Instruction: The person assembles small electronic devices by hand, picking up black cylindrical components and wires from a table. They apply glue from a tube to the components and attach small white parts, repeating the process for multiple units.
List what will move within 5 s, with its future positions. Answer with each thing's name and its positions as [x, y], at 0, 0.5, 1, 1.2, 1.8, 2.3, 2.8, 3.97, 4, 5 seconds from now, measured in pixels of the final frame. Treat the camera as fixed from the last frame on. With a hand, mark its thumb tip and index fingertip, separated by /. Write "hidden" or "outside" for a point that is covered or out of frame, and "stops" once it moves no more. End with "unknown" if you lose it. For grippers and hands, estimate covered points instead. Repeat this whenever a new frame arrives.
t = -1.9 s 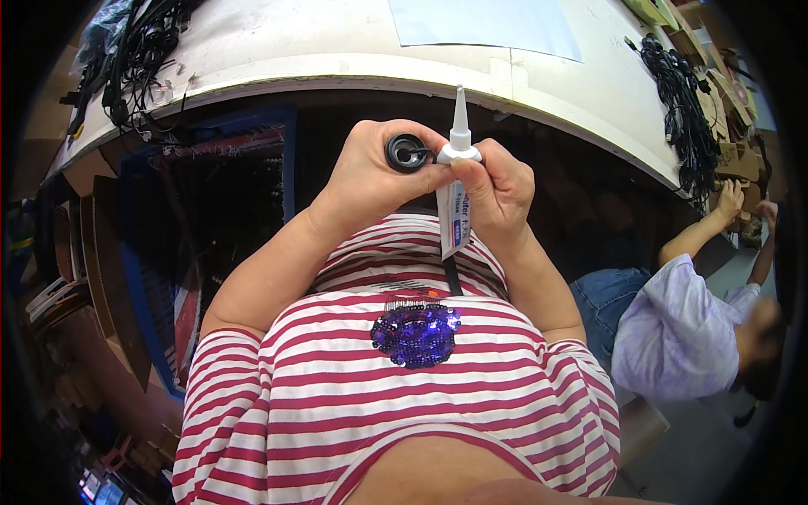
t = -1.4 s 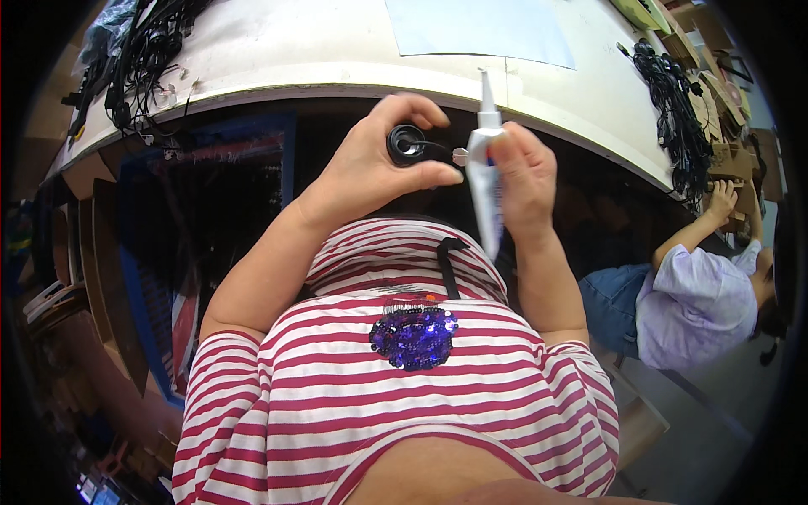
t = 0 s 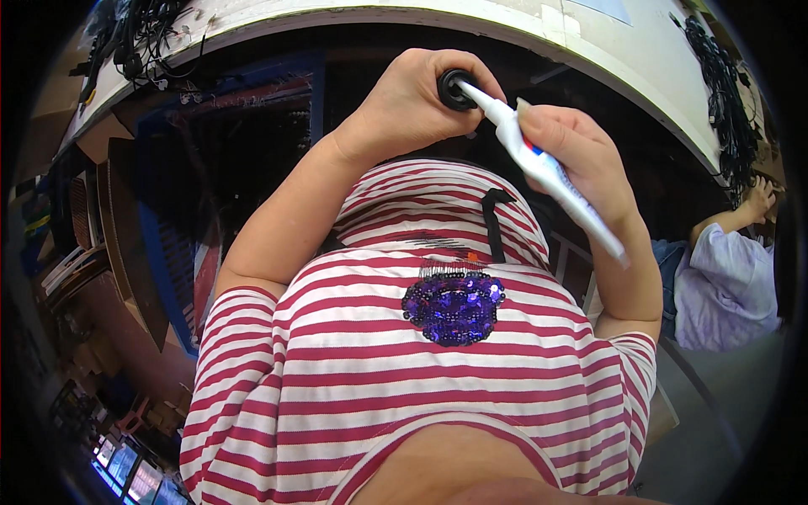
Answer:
white glue tube: [545, 170] [566, 145] [571, 8] stops
black gooseneck lamp: [457, 88] [449, 67] [459, 43] [439, 11] [471, 59] [472, 68] [425, 19] outside outside outside
left hand: [478, 120]/[489, 103] [494, 103]/[487, 76] [478, 74]/[486, 29] [455, 35]/outside [503, 73]/[510, 13] [502, 94]/[508, 28] [465, 1]/outside outside outside outside
right hand: [527, 102]/[510, 144] [553, 80]/[533, 120] outside [493, 110]/[490, 95] [447, 126]/[440, 124] [432, 119]/[432, 121] [455, 134]/[452, 118] outside outside outside

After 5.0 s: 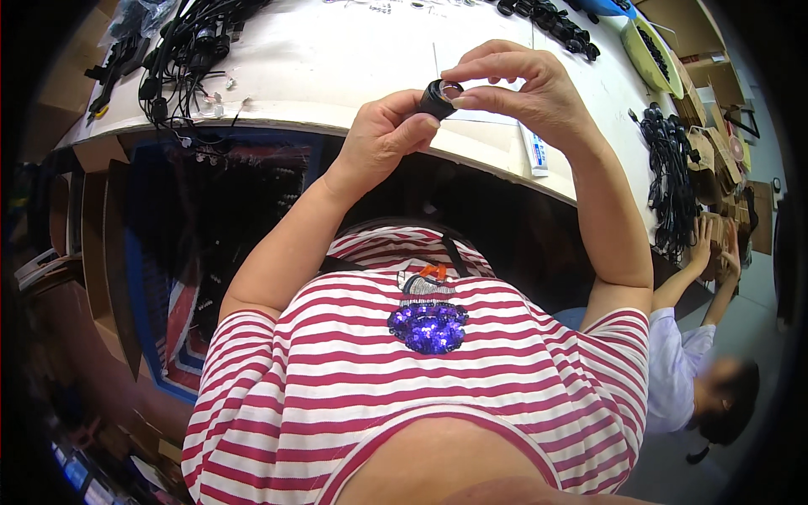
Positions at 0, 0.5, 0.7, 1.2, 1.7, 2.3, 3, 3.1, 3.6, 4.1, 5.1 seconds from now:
black gooseneck lamp: [437, 101] [433, 97] [434, 96] [435, 91] [404, 100] [411, 102] [449, 126] [450, 129] [461, 132] [463, 134] [477, 148]
small clear lens: [451, 91] [436, 90] [436, 90] [439, 84] [408, 91] [414, 93] hidden hidden hidden hidden hidden
black ring cap: hidden hidden [590, 56] [536, 45] [457, 58] [471, 50] [465, 119] [466, 123] [483, 122] [482, 132] [497, 142]
left hand: [437, 116]/[449, 112] [434, 110]/[447, 108] [432, 111]/[447, 108] [435, 102]/[448, 106] [402, 115]/[423, 112] [410, 118]/[430, 114] [450, 144]/[457, 142] [451, 148]/[457, 146] [459, 153]/[467, 149] [461, 149]/[466, 150] [469, 170]/[478, 156]
right hand: [461, 100]/[451, 82] [566, 49]/[571, 36] [585, 58]/[593, 51] [544, 48]/[543, 52] [460, 61]/[464, 60] [481, 56]/[477, 29] [472, 141]/[454, 101] [472, 146]/[454, 107] [490, 145]/[469, 102] [487, 158]/[464, 112] [490, 170]/[492, 123]

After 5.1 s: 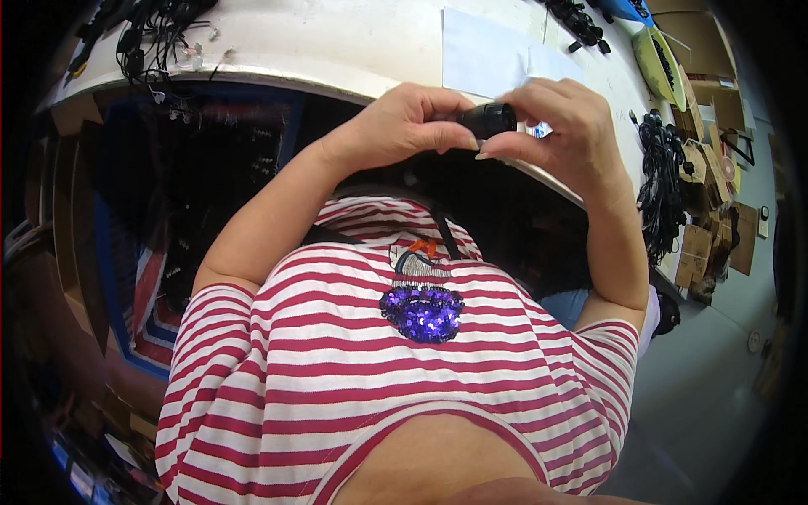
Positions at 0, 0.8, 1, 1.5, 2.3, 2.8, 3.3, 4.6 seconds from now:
black gooseneck lamp: [480, 121] [484, 110] [483, 99] [500, 103] outside [706, 217] hidden hidden
black ring cap: [504, 117] [509, 109] [498, 97] [530, 106] outside hidden hidden hidden
left hand: [467, 143]/[478, 130] [469, 125]/[480, 115] [470, 123]/[484, 108] [486, 125]/[494, 109] outside [400, 3]/outside [409, 28]/[417, 12] outside
right hand: [492, 146]/[501, 97] [494, 139]/[513, 99] [509, 130]/[527, 93] [526, 133]/[541, 96] [483, 155]/[469, 136] [713, 215]/[710, 168] unknown

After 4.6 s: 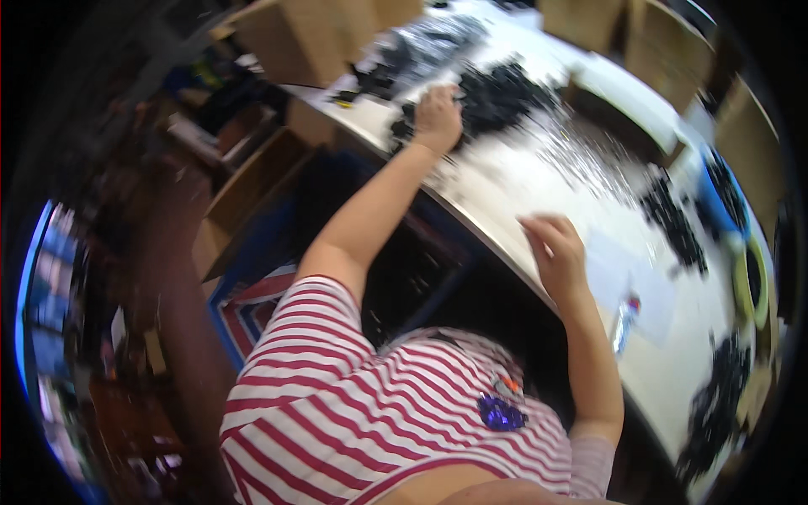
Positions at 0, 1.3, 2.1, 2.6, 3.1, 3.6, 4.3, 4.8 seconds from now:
black gooseneck lamp: hidden hidden hidden hidden hidden [454, 54] [445, 40] [456, 65]
black gooseneck lamp: hidden [432, 78] [438, 83] [441, 106] [466, 133] [469, 127] [460, 109] hidden
left hand: [460, 106]/[455, 90] [410, 91]/[409, 86] [421, 96]/[422, 92] [441, 98]/[450, 94] [427, 117]/[422, 109] [451, 64]/[459, 64] [437, 59]/[446, 52] [456, 76]/[471, 71]
right hand: [531, 232]/[527, 222] [549, 233]/[544, 226] [545, 233]/[541, 228] [413, 149]/[420, 156] [448, 161]/[445, 156] [453, 164]/[449, 158] [473, 130]/[485, 135] [563, 132]/[556, 130]

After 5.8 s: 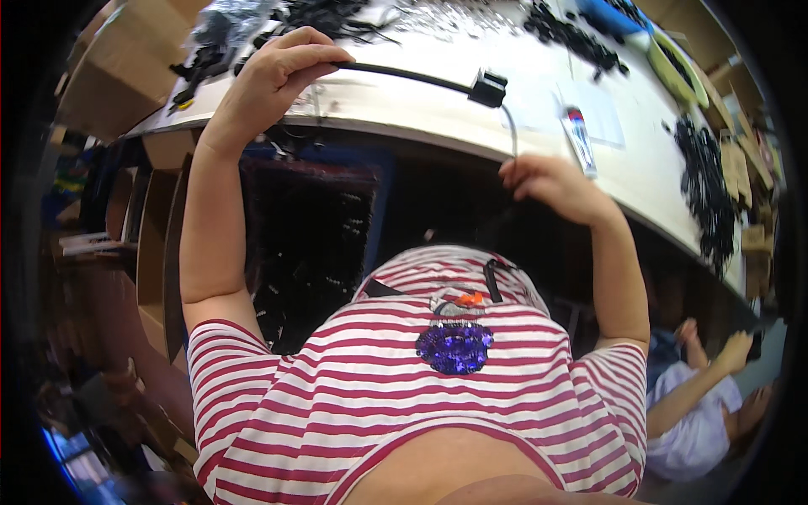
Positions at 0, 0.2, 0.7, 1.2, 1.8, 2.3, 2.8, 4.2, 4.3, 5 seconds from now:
black gooseneck lamp: [398, 73] [451, 141] [472, 174] [479, 176] [468, 176] [493, 211] [512, 221] [531, 203] [532, 203] [541, 214]
left hand: [327, 68]/[342, 59] [392, 116]/[409, 109] [399, 135]/[439, 109] [402, 87]/[423, 49] [468, 157]/[474, 120] [505, 224]/[507, 199] [459, 183]/[464, 167] [483, 200]/[487, 201] [484, 197]/[489, 198] [496, 204]/[496, 203]
right hand: [524, 185]/[506, 177] [541, 174]/[536, 134] [499, 231]/[495, 241] [509, 249]/[504, 212] [503, 250]/[498, 241] [491, 201]/[493, 192] [503, 198]/[491, 204] [508, 203]/[502, 197] [510, 204]/[506, 192] [517, 206]/[520, 196]

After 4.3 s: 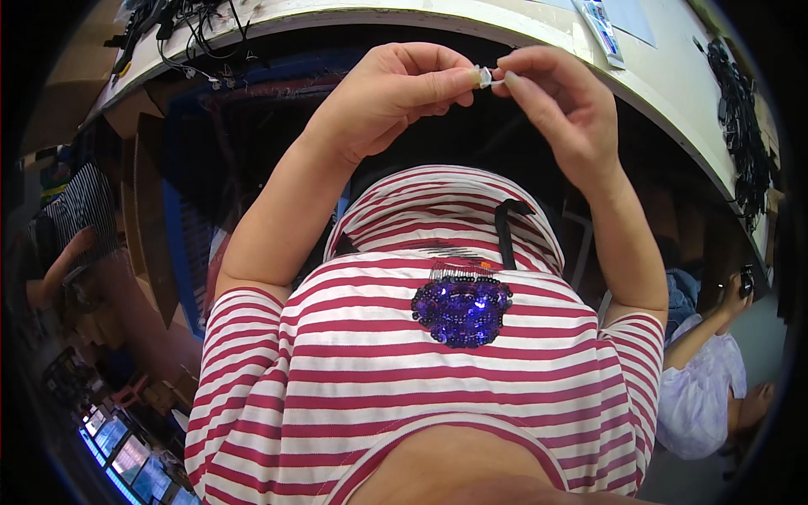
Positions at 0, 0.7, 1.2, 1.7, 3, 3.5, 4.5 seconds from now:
white glue tube: [601, 28] [601, 28] [601, 28] [601, 28] [547, 89] [518, 130] [512, 152]
black gooseneck lamp: [543, 91] [557, 110] [538, 107] [548, 105] [451, 49] [463, 80] [468, 100]
left hand: [467, 81]/[477, 84] [489, 92]/[489, 91] [486, 80]/[486, 89] [487, 97]/[489, 84] [503, 64]/[503, 47] [507, 102]/[505, 84] [513, 125]/[505, 110]
right hand: [509, 91]/[502, 74] [520, 97]/[524, 81] [518, 98]/[511, 89] [517, 82]/[512, 61] [555, 49]/[551, 54] [515, 90]/[525, 96] [507, 112]/[517, 126]

